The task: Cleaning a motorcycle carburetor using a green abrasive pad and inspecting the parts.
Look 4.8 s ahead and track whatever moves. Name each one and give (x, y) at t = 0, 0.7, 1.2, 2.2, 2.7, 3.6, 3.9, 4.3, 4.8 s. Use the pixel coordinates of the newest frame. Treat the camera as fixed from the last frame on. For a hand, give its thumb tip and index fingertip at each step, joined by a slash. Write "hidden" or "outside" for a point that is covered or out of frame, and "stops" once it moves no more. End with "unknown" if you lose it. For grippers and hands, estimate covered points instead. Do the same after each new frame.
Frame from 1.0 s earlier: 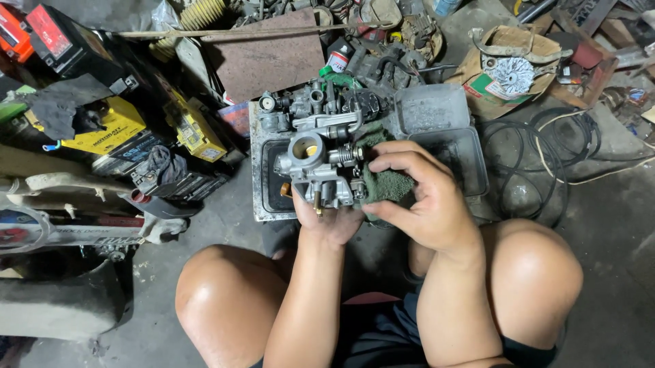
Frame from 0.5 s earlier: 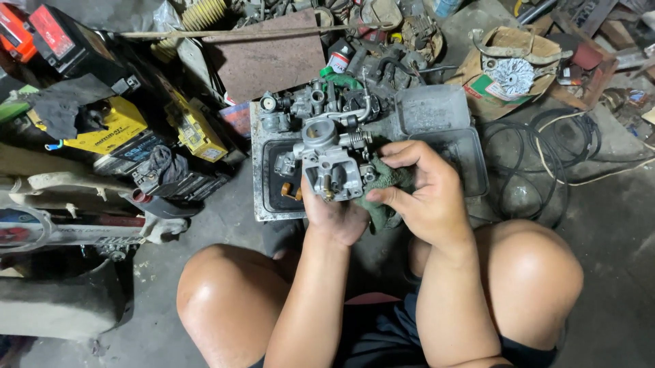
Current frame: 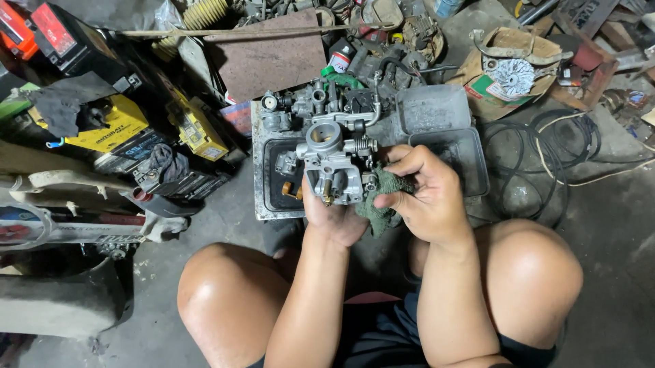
silver metal carburetor body: (333, 164) (347, 162) (330, 156) (314, 155) stops
green abrasive pad: (384, 197) (403, 197) (389, 182) (371, 189) (378, 203) (359, 187) (361, 191) (366, 203) (369, 199)
left hand: (310, 143)/(340, 153) (343, 153)/(372, 144) (304, 138)/(340, 135) (270, 158)/(309, 133) (279, 154)/(317, 131) (277, 164)/(314, 131) (280, 162)/(316, 130) (279, 144)/(300, 135) (281, 139)/(299, 136)
right hand: (370, 202)/(390, 177) (399, 170)/(404, 154) (384, 158)/(394, 140) (352, 183)/(350, 168) (359, 194)/(362, 183) (354, 194)/(340, 185) (352, 194)/(339, 188) (347, 195)/(341, 182) (359, 204)/(351, 194)

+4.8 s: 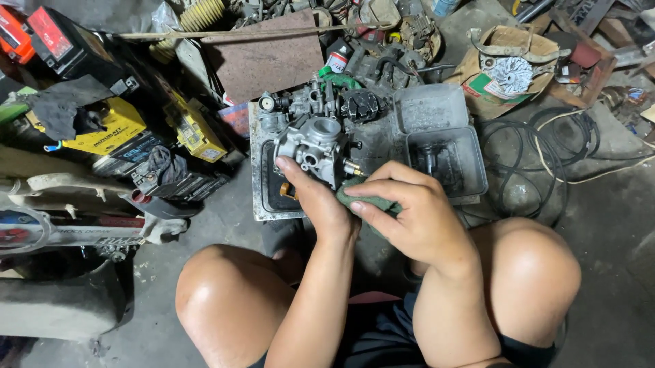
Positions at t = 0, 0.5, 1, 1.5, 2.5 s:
silver metal carburetor body: (314, 151) (354, 154) (353, 165) (361, 166) (331, 163)
green abrasive pad: (366, 198) (426, 164) (411, 181) (409, 186) (407, 160)
left hand: (278, 139)/(297, 136) (327, 141)/(353, 148) (332, 155)/(342, 170) (327, 148)/(342, 183) (274, 143)/(325, 127)
right hand: (357, 204)/(348, 194) (432, 150)/(427, 138) (385, 208)/(396, 157) (384, 190)/(398, 162) (425, 154)/(437, 132)

